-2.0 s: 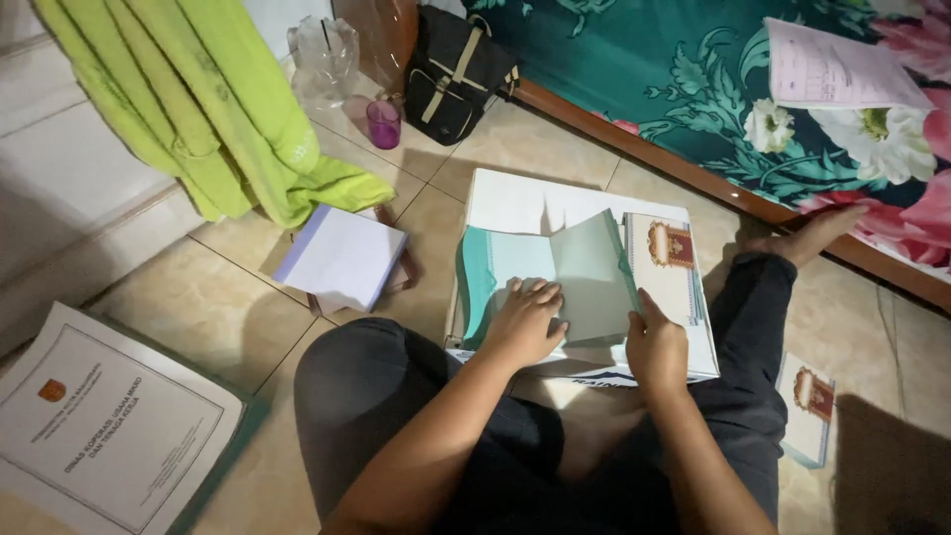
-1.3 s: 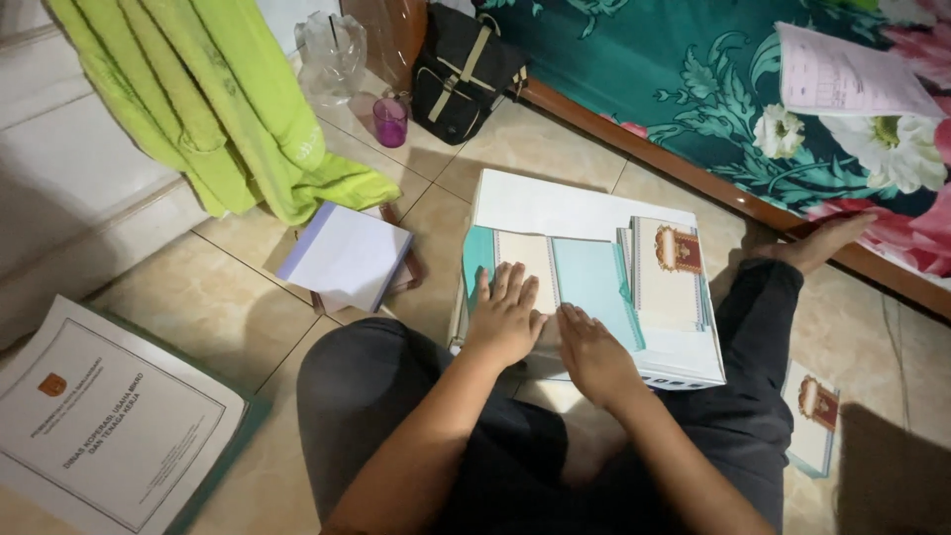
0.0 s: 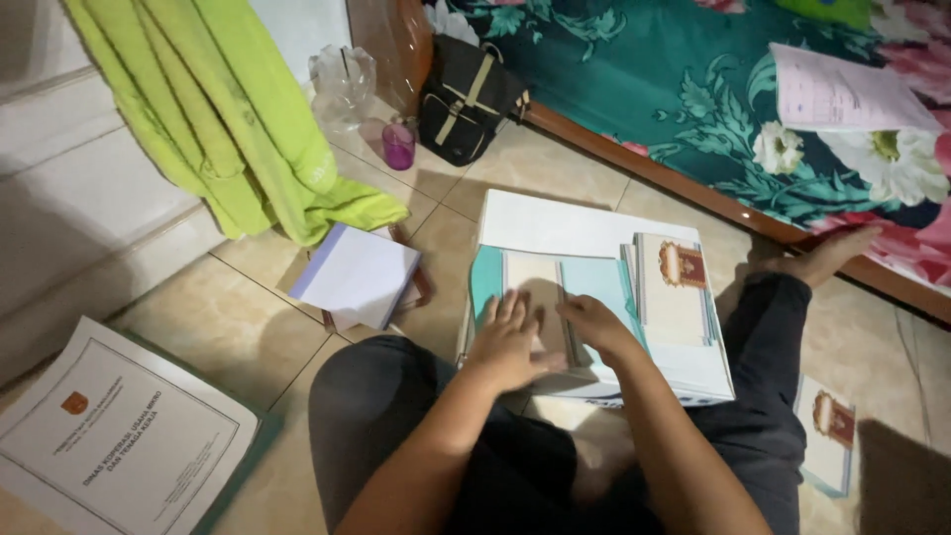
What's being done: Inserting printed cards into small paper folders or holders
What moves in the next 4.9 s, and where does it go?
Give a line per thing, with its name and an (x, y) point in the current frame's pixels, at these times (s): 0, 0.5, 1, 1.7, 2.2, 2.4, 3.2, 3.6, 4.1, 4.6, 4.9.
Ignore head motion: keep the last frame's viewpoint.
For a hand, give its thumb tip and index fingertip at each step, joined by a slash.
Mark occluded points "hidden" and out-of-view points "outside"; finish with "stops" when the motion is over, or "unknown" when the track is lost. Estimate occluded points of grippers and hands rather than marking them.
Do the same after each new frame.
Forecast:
teal and cream printed folding card: (526, 309) (553, 296) (503, 302) (499, 296) (573, 292) (629, 277) (669, 280) stops
teal and cream printed folding card: (600, 288) (600, 288) (600, 288) (600, 288) (600, 288) (600, 288) (563, 303) (529, 305) (522, 297) (531, 313) (539, 309)
left hand: (567, 355)/(540, 309) (549, 332)/(526, 321) (502, 288)/(499, 256) (485, 311)/(462, 278) (541, 314)/(536, 277) (581, 329)/(575, 284) (578, 353)/(573, 328) (561, 330)/(564, 319) (549, 329)/(546, 305) (555, 393)/(548, 312) (582, 357)/(562, 307)
right hand: (555, 299)/(573, 307) (602, 302)/(601, 299) (518, 353)/(520, 323) (543, 351)/(539, 315) (588, 324)/(600, 299) (678, 307)/(688, 290) (625, 338)/(640, 315) (599, 331)/(583, 320) (550, 295)/(554, 267) (590, 376)/(585, 351) (587, 324)/(595, 325)

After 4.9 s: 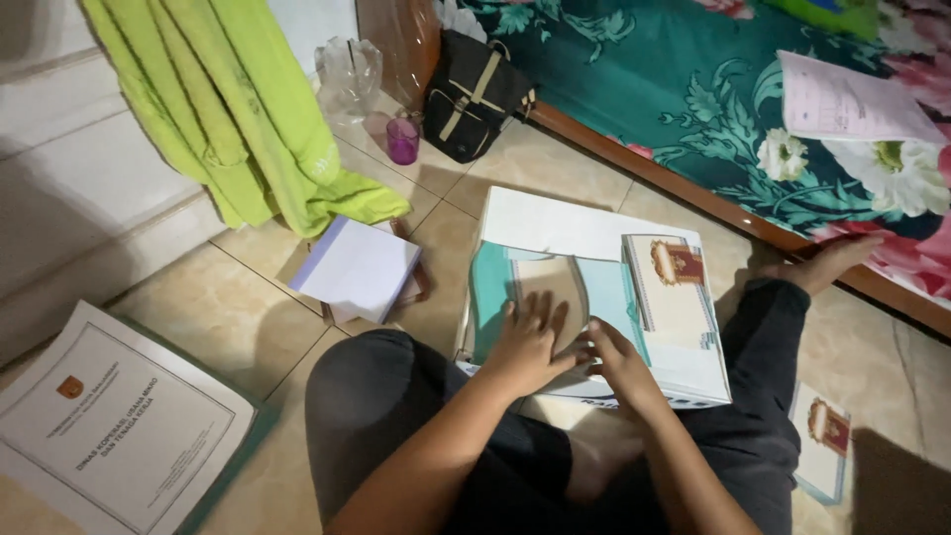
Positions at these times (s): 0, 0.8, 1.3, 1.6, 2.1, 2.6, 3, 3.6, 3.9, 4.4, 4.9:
teal and cream printed folding card: (544, 305) (478, 300) (487, 305) (484, 303) (563, 300) (673, 285) stops
teal and cream printed folding card: (606, 293) (606, 293) (606, 293) (606, 293) (606, 293) (606, 293) (606, 293) (552, 298) (525, 293) (532, 297) (521, 288)
left hand: (584, 355)/(564, 304) (449, 267)/(448, 240) (500, 301)/(494, 276) (492, 296)/(445, 256) (536, 302)/(527, 291) (581, 341)/(583, 321) (579, 344)/(575, 315) (585, 334)/(571, 307) (553, 309)/(544, 251) (561, 326)/(549, 294) (542, 308)/(541, 279)
right hand: (589, 322)/(596, 324) (499, 367)/(513, 322) (505, 284)/(507, 254) (513, 379)/(520, 333) (595, 328)/(602, 308) (687, 309)/(698, 293) (622, 349)/(647, 328) (636, 324)/(621, 318) (559, 354)/(550, 334) (555, 286)/(557, 256) (555, 334)/(568, 315)

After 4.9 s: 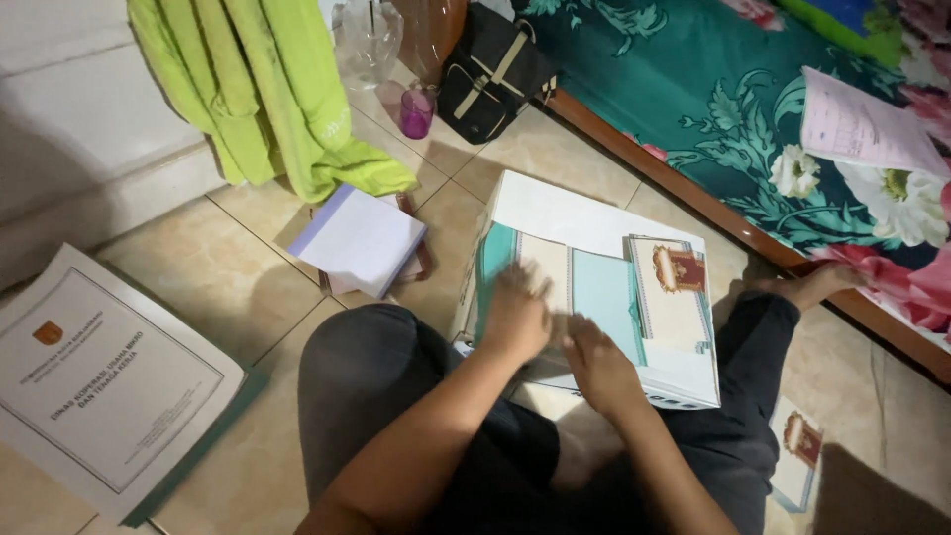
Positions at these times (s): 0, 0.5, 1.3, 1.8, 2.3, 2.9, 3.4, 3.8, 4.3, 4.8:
teal and cream printed folding card: (530, 288) (549, 281) (516, 291) (517, 303) (517, 303) (621, 297) (682, 309) stops
teal and cream printed folding card: (606, 297) (606, 297) (606, 297) (606, 297) (606, 297) (606, 297) (606, 297) (606, 297) (626, 296) (618, 297)
left hand: (549, 311)/(550, 282) (518, 278)/(513, 272) (481, 270)/(485, 238) (527, 312)/(527, 296) (500, 293)/(466, 257) (576, 306)/(567, 281) (588, 366)/(586, 327) (586, 361)/(581, 321) (589, 362)/(584, 322) (584, 352)/(578, 314)
right hand: (560, 337)/(572, 319) (554, 322)/(582, 295) (527, 358)/(536, 318) (535, 287)/(533, 254) (551, 389)/(549, 340) (644, 340)/(655, 306) (683, 349)/(696, 339) (620, 355)/(644, 344) (642, 345)/(644, 332) (652, 340)/(652, 332)

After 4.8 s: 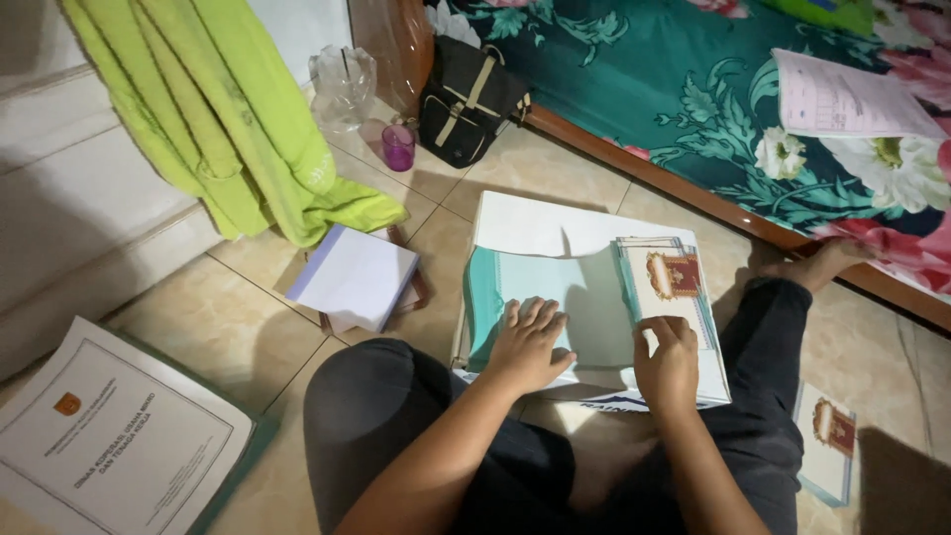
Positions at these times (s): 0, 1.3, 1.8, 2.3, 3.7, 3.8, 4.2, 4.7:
teal and cream printed folding card: (553, 308) (502, 307) (506, 311) (539, 297) (531, 306) (555, 309) (676, 294) (674, 290)
left hand: (574, 355)/(566, 318) (541, 327)/(535, 300) (538, 326)/(537, 292) (555, 353)/(553, 336) (545, 364)/(552, 358) (564, 359)/(574, 347) (590, 380)/(585, 335) (578, 370)/(578, 339)
right hand: (642, 334)/(641, 326) (558, 367)/(556, 330) (551, 323)/(576, 312) (603, 276)/(581, 283) (582, 334)/(578, 334) (589, 331)/(585, 326) (684, 320)/(701, 296) (635, 332)/(639, 304)

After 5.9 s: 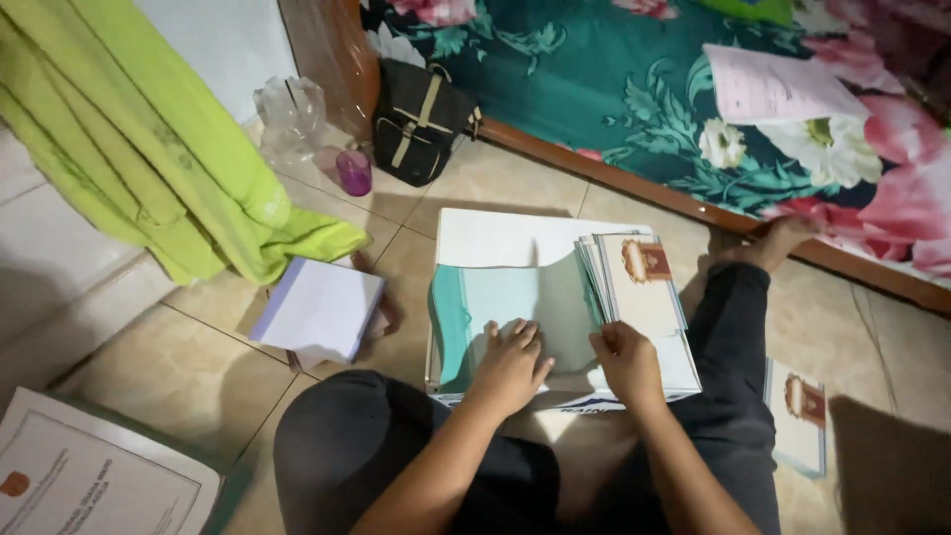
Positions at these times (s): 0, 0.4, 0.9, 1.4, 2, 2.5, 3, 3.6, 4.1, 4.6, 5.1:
teal and cream printed folding card: (520, 318) (467, 319) (481, 323) (472, 317) (497, 315) (455, 323) (448, 330) (466, 314) (633, 272) (635, 283) (635, 283)
teal and cream printed folding card: hidden (530, 311) (530, 311) (530, 311) (530, 311) (530, 311) (530, 311) (530, 311) (530, 311) (530, 311) (470, 321)
left hand: (553, 357)/(539, 339) (520, 334)/(508, 283) (517, 339)/(508, 310) (527, 364)/(514, 345) (513, 355)/(496, 321) (436, 322)/(431, 290) (467, 321)/(458, 292) (443, 306)/(424, 295) (551, 365)/(546, 331) (556, 361)/(541, 335) (493, 305)/(486, 263)
right hand: (595, 339)/(600, 337) (527, 384)/(521, 359) (517, 308)/(517, 273) (559, 354)/(560, 324) (553, 324)/(558, 316) (484, 370)/(489, 336) (465, 306)/(461, 271) (501, 384)/(497, 348) (660, 292)/(665, 268) (587, 347)/(607, 327) (527, 378)/(526, 336)

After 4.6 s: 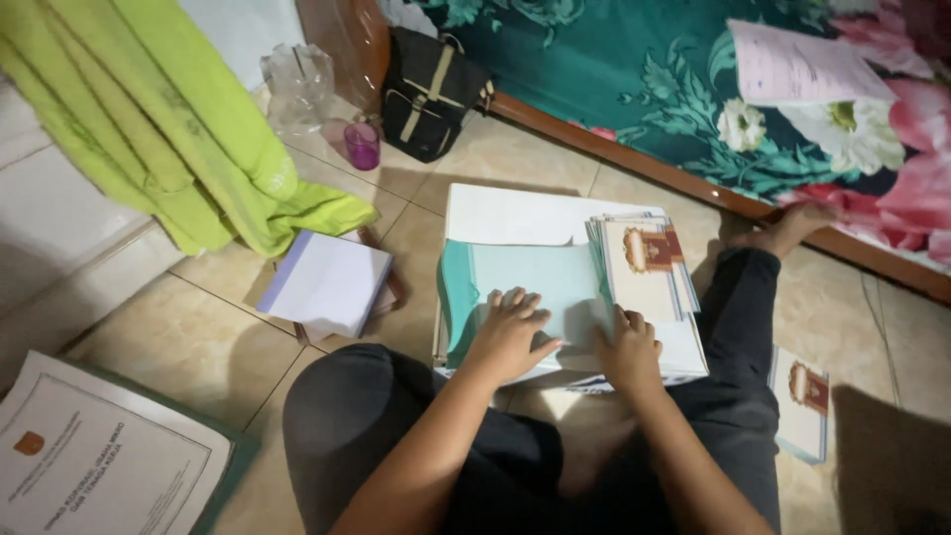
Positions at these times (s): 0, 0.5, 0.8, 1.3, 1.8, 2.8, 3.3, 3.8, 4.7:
teal and cream printed folding card: (528, 299) (486, 297) (477, 293) (484, 294) (486, 303) (466, 318) (474, 315) (475, 300) (652, 274)
left hand: (563, 343)/(549, 316) (502, 284)/(497, 241) (525, 319)/(516, 287) (519, 315)/(513, 284) (457, 281)/(423, 276) (474, 285)/(465, 251) (486, 307)/(482, 286) (513, 346)/(517, 336) (557, 345)/(548, 311)
right hand: (594, 331)/(616, 311) (533, 359)/(534, 317) (520, 335)/(523, 305) (535, 355)/(537, 316) (517, 321)/(540, 295) (490, 366)/(502, 324) (500, 320)/(489, 284) (550, 341)/(552, 300) (596, 341)/(620, 320)

